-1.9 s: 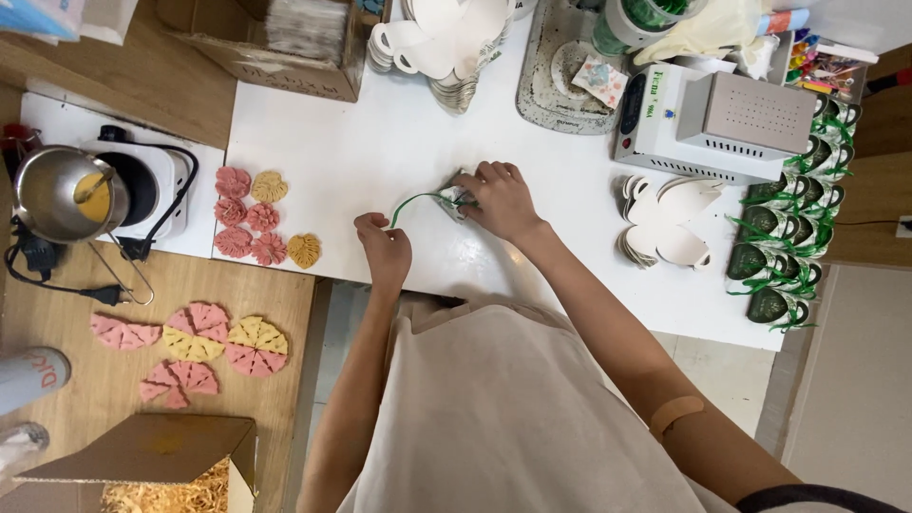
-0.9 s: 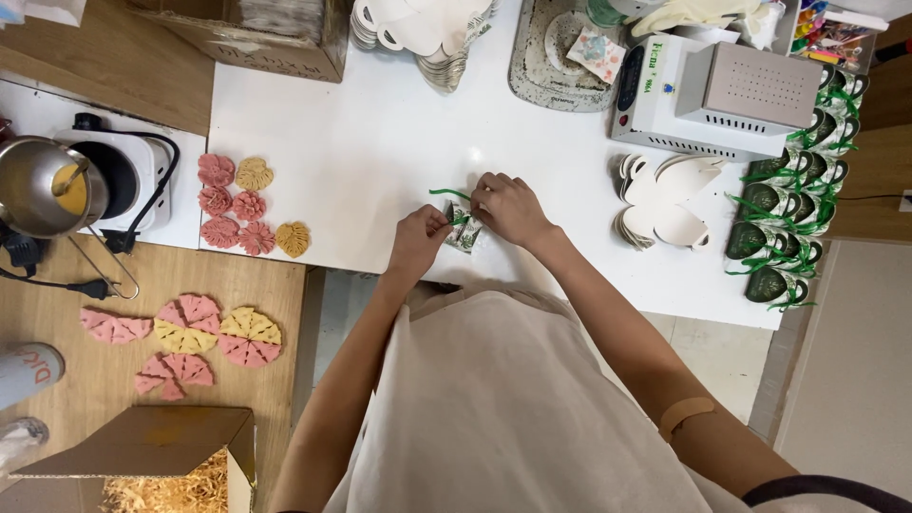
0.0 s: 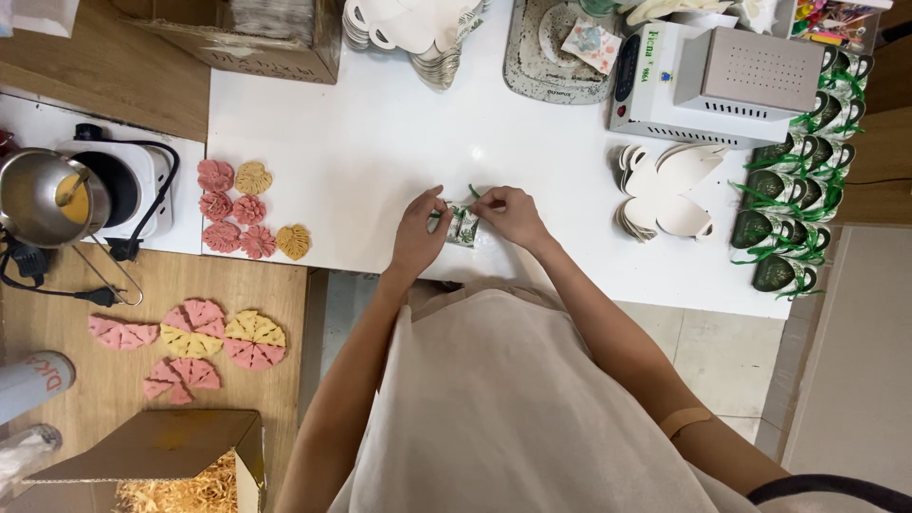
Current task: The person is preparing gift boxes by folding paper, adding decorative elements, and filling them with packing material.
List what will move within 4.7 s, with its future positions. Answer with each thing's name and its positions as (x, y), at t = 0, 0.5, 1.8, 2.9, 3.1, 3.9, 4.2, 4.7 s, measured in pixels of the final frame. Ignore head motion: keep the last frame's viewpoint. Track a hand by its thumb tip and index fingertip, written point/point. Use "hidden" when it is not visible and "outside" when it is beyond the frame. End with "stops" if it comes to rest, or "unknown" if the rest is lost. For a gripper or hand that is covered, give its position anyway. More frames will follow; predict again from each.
small green-patterned gift box: (459, 225) (466, 234) (467, 227) (465, 226) (467, 225) (477, 229) (478, 229) (478, 237)
green ribbon: (457, 207) (461, 213) (468, 208) (464, 209) (468, 205) (484, 212) (480, 214) (476, 222)
left hand: (448, 212)/(441, 212) (450, 211)/(442, 213) (462, 205)/(454, 206) (454, 195)/(464, 198) (461, 197)/(468, 196) (476, 203)/(478, 198) (479, 209)/(476, 204) (473, 210)/(472, 210)
right hand: (478, 208)/(478, 210) (478, 212)/(481, 212) (472, 206)/(481, 206) (488, 213)/(480, 192) (487, 210)/(480, 192) (491, 197)/(487, 197) (481, 200)/(479, 200) (478, 211)/(476, 213)

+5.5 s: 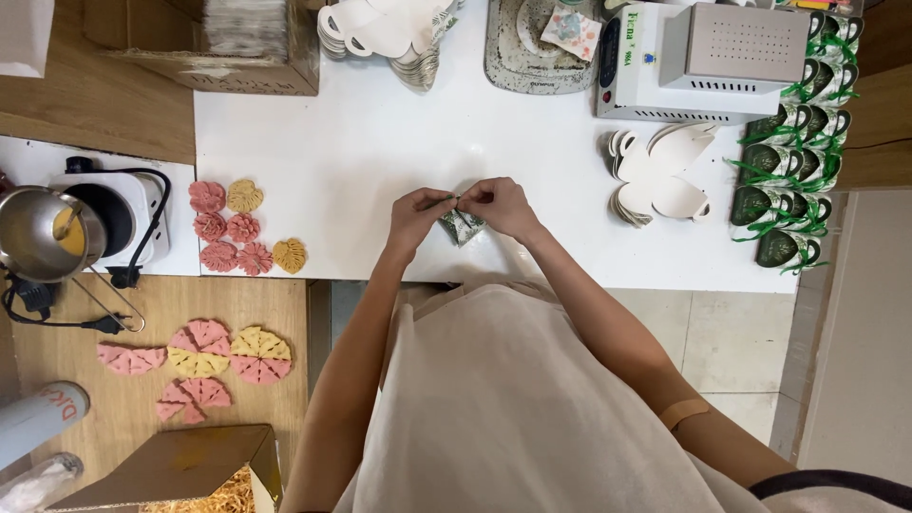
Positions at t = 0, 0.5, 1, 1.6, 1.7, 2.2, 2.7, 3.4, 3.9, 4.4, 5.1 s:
small green-patterned gift box: (462, 225) (461, 224) (465, 225) (463, 222) (462, 222) (465, 214) (537, 221) (659, 256) (739, 255) (754, 241) (773, 247)
green ribbon: (457, 211) (450, 204) (448, 209) (457, 206) (456, 205) (471, 201) (537, 229) (667, 269) (742, 264) (758, 247) (791, 252)
stack of white paper box templates: (658, 174) (658, 174) (658, 174) (658, 174) (658, 174) (658, 174) (658, 174) (658, 174) (658, 174) (658, 174) (698, 206)
left hand: (451, 202)/(451, 198) (452, 205)/(447, 200) (448, 201)/(447, 197) (443, 222)/(441, 219) (442, 222)/(440, 221) (458, 238)/(441, 192) (484, 256)/(480, 219) (538, 264)/(544, 241) (624, 273)/(625, 257) (634, 215)/(581, 212) (625, 241)/(609, 218)
right hand: (462, 205)/(466, 205) (467, 200)/(465, 202) (460, 205)/(456, 207) (476, 196)/(476, 195) (479, 197)/(479, 196) (468, 228)/(483, 213) (551, 232)/(548, 227) (667, 262)/(673, 254) (748, 255)/(752, 249) (759, 242)/(764, 234) (806, 190)/(808, 188)

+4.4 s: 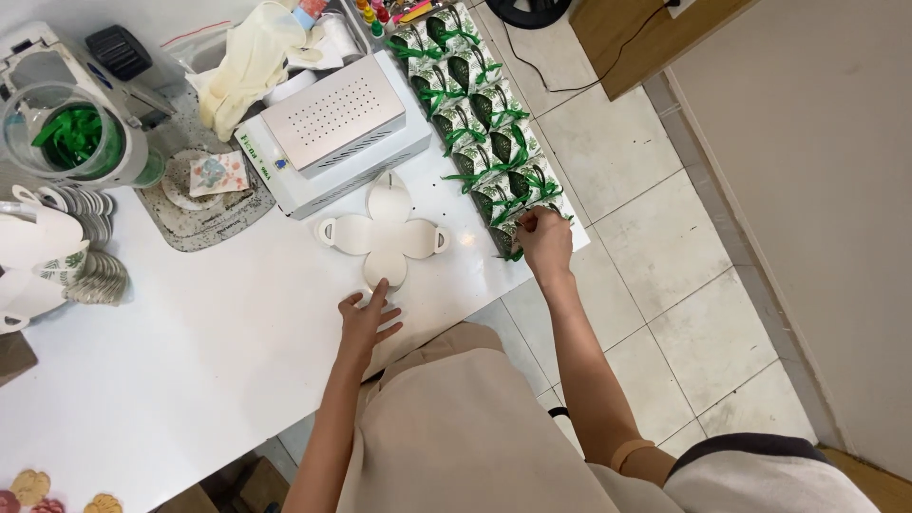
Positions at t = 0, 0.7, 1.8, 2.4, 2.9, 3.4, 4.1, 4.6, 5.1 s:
stack of white paper box templates: (385, 237) (398, 268) (333, 87) (320, 103) stops
white petal-shaped paper box template: (26, 256) (26, 256) (26, 256) (26, 256) outside outside outside outside outside
left hand: (387, 282)/(360, 295) (381, 319)/(368, 298) (325, 135)/(248, 143) (228, 389)/(235, 375) outside/(119, 509) outside outside outside outside
right hand: (523, 230)/(524, 220) (483, 197)/(488, 192) (458, 203)/(463, 180) (192, 311)/(186, 289) (67, 211)/(72, 195) outside (25, 309)/(43, 300) (11, 353)/(27, 340) (72, 330)/(82, 325)

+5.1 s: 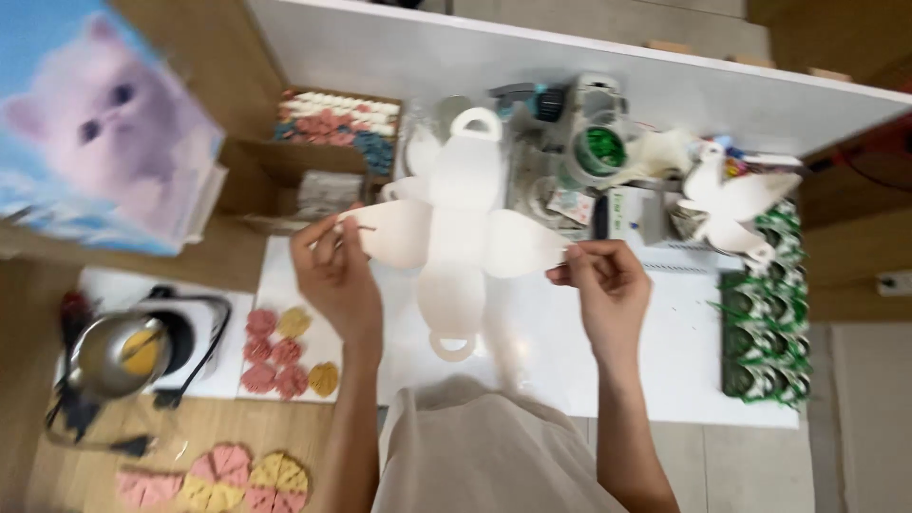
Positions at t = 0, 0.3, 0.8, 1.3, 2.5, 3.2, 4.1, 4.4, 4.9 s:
white petal-shaped paper box template: (459, 239) (525, 250) (711, 209) (709, 221) (697, 208) stops
white petal-shaped paper box template: (419, 168) (419, 168) (419, 168) (419, 168) (424, 188) (405, 178) (443, 284) (439, 286) (371, 328)
left hand: (349, 224)/(334, 218) (436, 223)/(425, 212) (551, 273)/(544, 247) (488, 302)/(482, 284) (409, 348)/(404, 332) (346, 260)/(381, 248) (357, 332)/(344, 258) (362, 324)/(366, 321) (283, 342)/(274, 322)
right hand: (577, 251)/(575, 251) (647, 271)/(642, 271) (836, 255)/(829, 253) (803, 178)/(800, 179) (452, 231)/(448, 225) (489, 223)/(484, 219) (551, 262)/(554, 241) (544, 278)/(544, 255) (461, 316)/(452, 291)

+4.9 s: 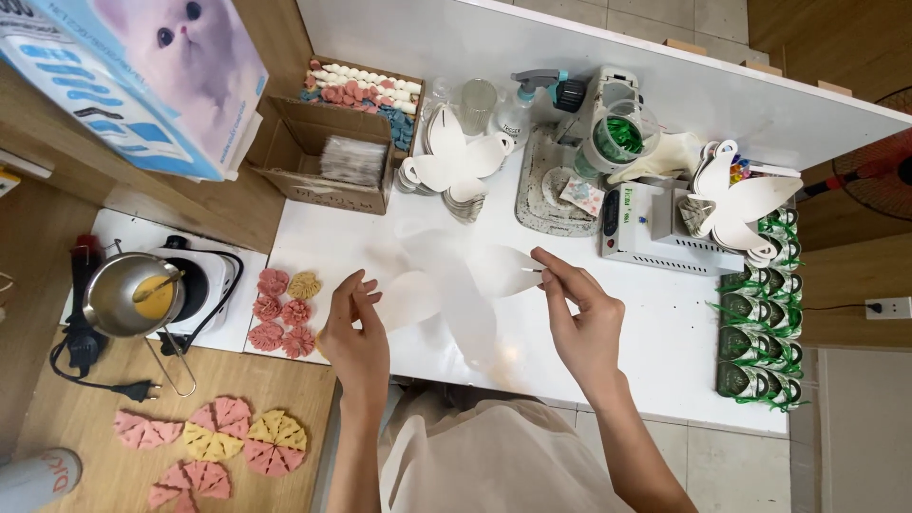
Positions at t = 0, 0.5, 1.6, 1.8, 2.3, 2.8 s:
white petal-shaped paper box template: (456, 282) (421, 316) (437, 304) (423, 290) (393, 315) (393, 315)
left hand: (362, 291)/(352, 271) (352, 325)/(357, 330) (382, 442)/(376, 436) (366, 479)/(372, 469) outside outside
right hand: (547, 275)/(540, 251) (512, 308)/(505, 288) (504, 294)/(497, 286) (488, 293)/(484, 286) (369, 379)/(368, 359) outside

